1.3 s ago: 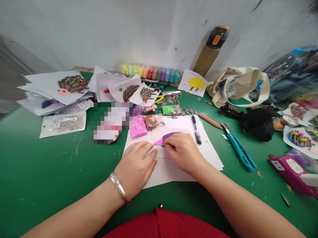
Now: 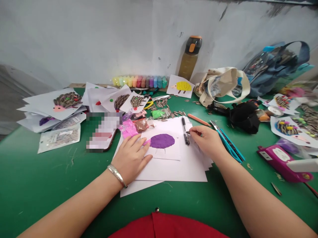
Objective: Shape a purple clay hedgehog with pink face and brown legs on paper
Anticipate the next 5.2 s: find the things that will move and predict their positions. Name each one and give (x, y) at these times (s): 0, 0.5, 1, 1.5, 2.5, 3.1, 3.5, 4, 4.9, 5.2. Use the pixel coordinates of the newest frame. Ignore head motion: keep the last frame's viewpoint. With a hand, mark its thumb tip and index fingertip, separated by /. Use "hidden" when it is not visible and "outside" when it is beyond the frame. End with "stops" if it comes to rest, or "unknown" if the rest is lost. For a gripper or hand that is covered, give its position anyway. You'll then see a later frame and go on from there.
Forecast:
left hand: (150, 153)/(151, 143) (150, 154)/(152, 144) (149, 154)/(153, 144) (149, 155)/(153, 144) (151, 146)/(153, 139) (153, 151)/(153, 140) stops
right hand: (193, 133)/(189, 134) (193, 132)/(189, 133) (193, 131)/(190, 132) (193, 131)/(189, 131) (187, 139)/(175, 134) (163, 144)/(164, 137) (161, 139)/(162, 138) (160, 143)/(158, 135) (159, 155)/(158, 148) (160, 155)/(159, 149)

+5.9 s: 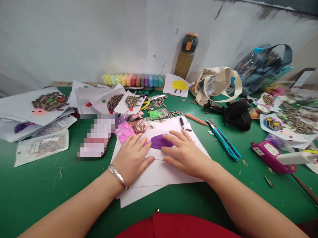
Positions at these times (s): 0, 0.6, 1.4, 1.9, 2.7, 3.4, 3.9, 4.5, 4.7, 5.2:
brown clay in clear plastic bag: (140, 126) (140, 126) (142, 125) (148, 125) (160, 149) (155, 167) (155, 172) (157, 168) (157, 167) (155, 168)
left hand: (153, 155)/(152, 143) (154, 157)/(153, 145) (141, 128)/(144, 125) (147, 130)/(150, 124) (161, 147)/(161, 153) (167, 157)/(160, 163) (166, 160)/(156, 170) (166, 151)/(154, 170) (165, 151)/(152, 167) (165, 149)/(152, 167)
right hand: (166, 157)/(162, 152) (166, 156)/(162, 152) (175, 143)/(170, 140) (177, 139)/(171, 132) (169, 143)/(167, 148) (164, 157)/(167, 161) (161, 160)/(159, 155) (164, 156)/(159, 156) (165, 154)/(160, 156) (164, 156)/(162, 157)

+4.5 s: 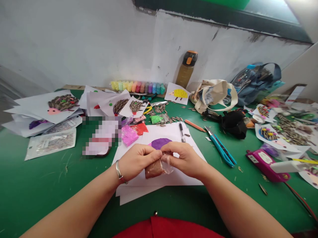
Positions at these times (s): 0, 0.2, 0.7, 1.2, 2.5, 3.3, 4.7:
brown clay in clear plastic bag: (157, 167) (157, 165) (155, 166) (157, 169) hidden (146, 132) (147, 130)
right hand: (163, 157)/(159, 157) (165, 155)/(160, 156) (163, 156)/(162, 158) (167, 160)/(161, 164) (172, 140)/(171, 142) (173, 138)/(169, 138) (176, 140)/(176, 146)

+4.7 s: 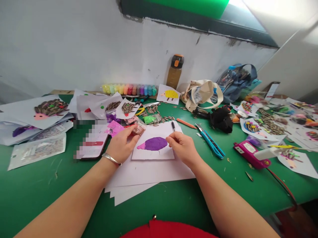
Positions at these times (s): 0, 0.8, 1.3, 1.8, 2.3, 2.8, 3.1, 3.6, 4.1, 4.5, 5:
left hand: (138, 135)/(137, 125) (138, 135)/(137, 125) (138, 135)/(138, 126) (138, 135)/(140, 127) (141, 140)/(144, 134) (141, 142)/(142, 144) (143, 143)/(144, 145) (142, 144)/(142, 149) (144, 146)/(143, 150) stops
right hand: (168, 138)/(169, 143) (167, 141)/(164, 142) (165, 141)/(166, 148) (164, 143)/(159, 143) (164, 144)/(162, 146) (169, 140)/(164, 141) (170, 141)/(166, 140) (170, 142)/(164, 142) (168, 147)/(164, 150) (167, 150)/(163, 153) (167, 152)/(164, 157)

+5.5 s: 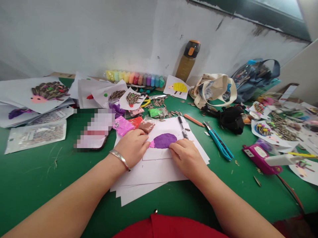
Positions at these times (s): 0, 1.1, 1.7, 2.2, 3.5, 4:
left hand: (149, 141)/(148, 144) (164, 154)/(166, 149) (168, 159)/(169, 150) stops
right hand: (174, 149)/(170, 154) (177, 152)/(169, 150) stops

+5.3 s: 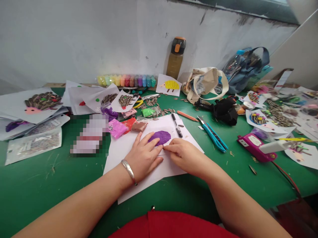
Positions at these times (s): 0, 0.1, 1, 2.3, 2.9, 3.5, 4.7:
left hand: (161, 156)/(163, 148) (161, 156)/(163, 148) (162, 156)/(163, 147) (151, 145)/(153, 141) (151, 146)/(153, 142) (150, 146)/(153, 141) (150, 148)/(151, 137)
right hand: (171, 152)/(162, 153) (171, 152)/(162, 152) (172, 149)/(162, 148) (165, 145)/(167, 150) (162, 143)/(166, 148) stops

